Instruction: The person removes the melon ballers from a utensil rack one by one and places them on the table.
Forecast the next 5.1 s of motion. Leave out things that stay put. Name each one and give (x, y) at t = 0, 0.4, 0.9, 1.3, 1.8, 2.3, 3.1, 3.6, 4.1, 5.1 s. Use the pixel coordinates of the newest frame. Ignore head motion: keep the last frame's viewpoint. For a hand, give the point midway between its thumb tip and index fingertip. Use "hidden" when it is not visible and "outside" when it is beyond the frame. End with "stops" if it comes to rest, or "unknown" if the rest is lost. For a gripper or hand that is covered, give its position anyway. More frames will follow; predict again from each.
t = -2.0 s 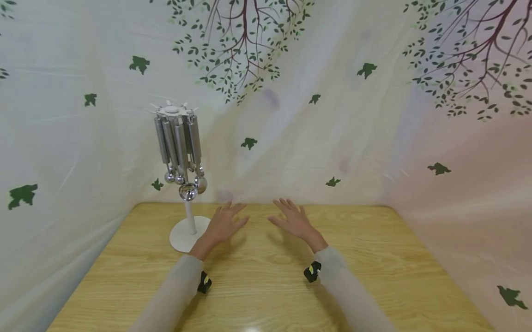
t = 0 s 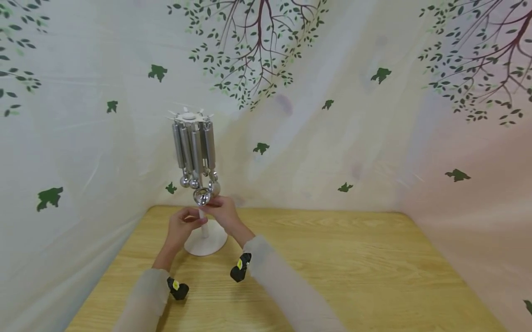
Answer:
white utensil rack: (199, 184) (206, 184) (219, 187) (229, 189) (236, 192) stops
large steel melon baller: (209, 160) (209, 160) (209, 160) (209, 160) (209, 160) (209, 160) (209, 160) (209, 160) (209, 160) (244, 172)
left hand: (204, 217) (211, 217) (223, 220) (233, 223) (238, 227) (238, 225) (239, 220) stops
right hand: (201, 203) (209, 204) (221, 207) (230, 210) (241, 212) (236, 211) (244, 205) (264, 159) (249, 160) (241, 164)

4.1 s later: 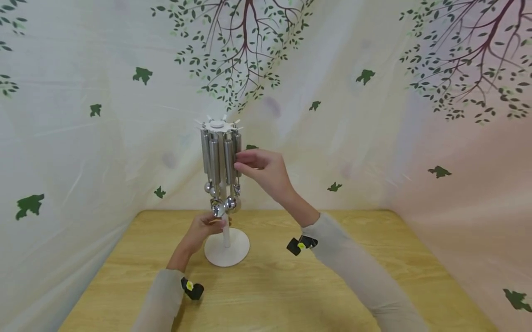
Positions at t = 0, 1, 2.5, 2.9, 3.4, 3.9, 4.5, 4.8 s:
large steel melon baller: (230, 171) (229, 172) (276, 185) (281, 202) (277, 224) (272, 234) (271, 238) (268, 240)
right hand: (237, 162) (229, 166) (277, 178) (281, 193) (277, 214) (273, 222) (270, 226) (267, 228)

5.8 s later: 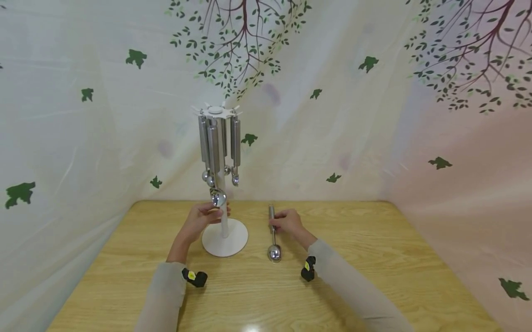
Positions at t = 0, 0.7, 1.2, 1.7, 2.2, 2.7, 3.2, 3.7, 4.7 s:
right hand: (272, 220) (276, 221) (277, 221) (278, 220) (279, 214) (265, 178) (251, 149) (241, 146) (237, 147)

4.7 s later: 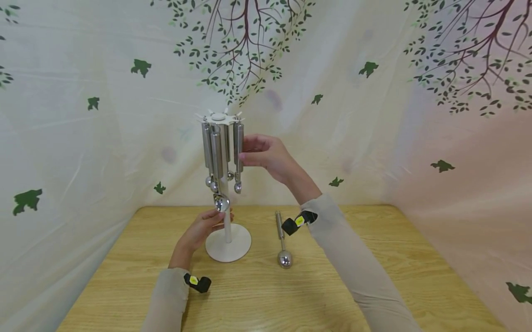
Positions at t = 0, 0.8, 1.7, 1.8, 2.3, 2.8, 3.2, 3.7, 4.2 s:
small steel melon baller: (239, 157) (263, 164) (287, 203) (288, 207) (295, 223) (293, 229) (291, 231) stops
right hand: (240, 152) (263, 156) (287, 194) (288, 198) (294, 214) (293, 220) (290, 222) stops

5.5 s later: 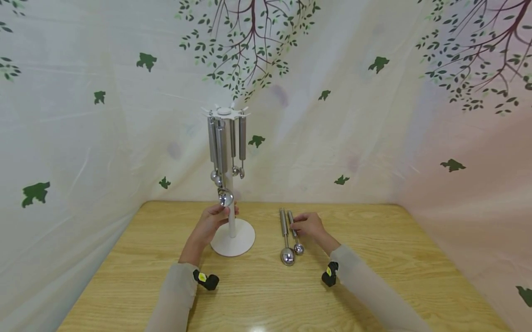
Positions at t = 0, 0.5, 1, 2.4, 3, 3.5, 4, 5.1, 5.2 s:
right hand: (293, 224) (293, 224) (293, 218) (234, 155) (223, 156) stops

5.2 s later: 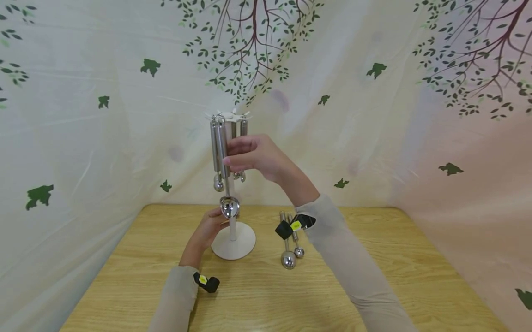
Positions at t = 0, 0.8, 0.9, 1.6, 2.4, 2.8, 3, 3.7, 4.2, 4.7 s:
extra-large steel melon baller: (224, 167) (248, 187) (254, 190) (293, 205) (314, 220) (311, 225) (310, 226) (307, 231) (305, 234) (304, 236)
right hand: (224, 156) (247, 177) (253, 179) (292, 193) (313, 208) (312, 212) (311, 213) (307, 219) (304, 222) (303, 223)

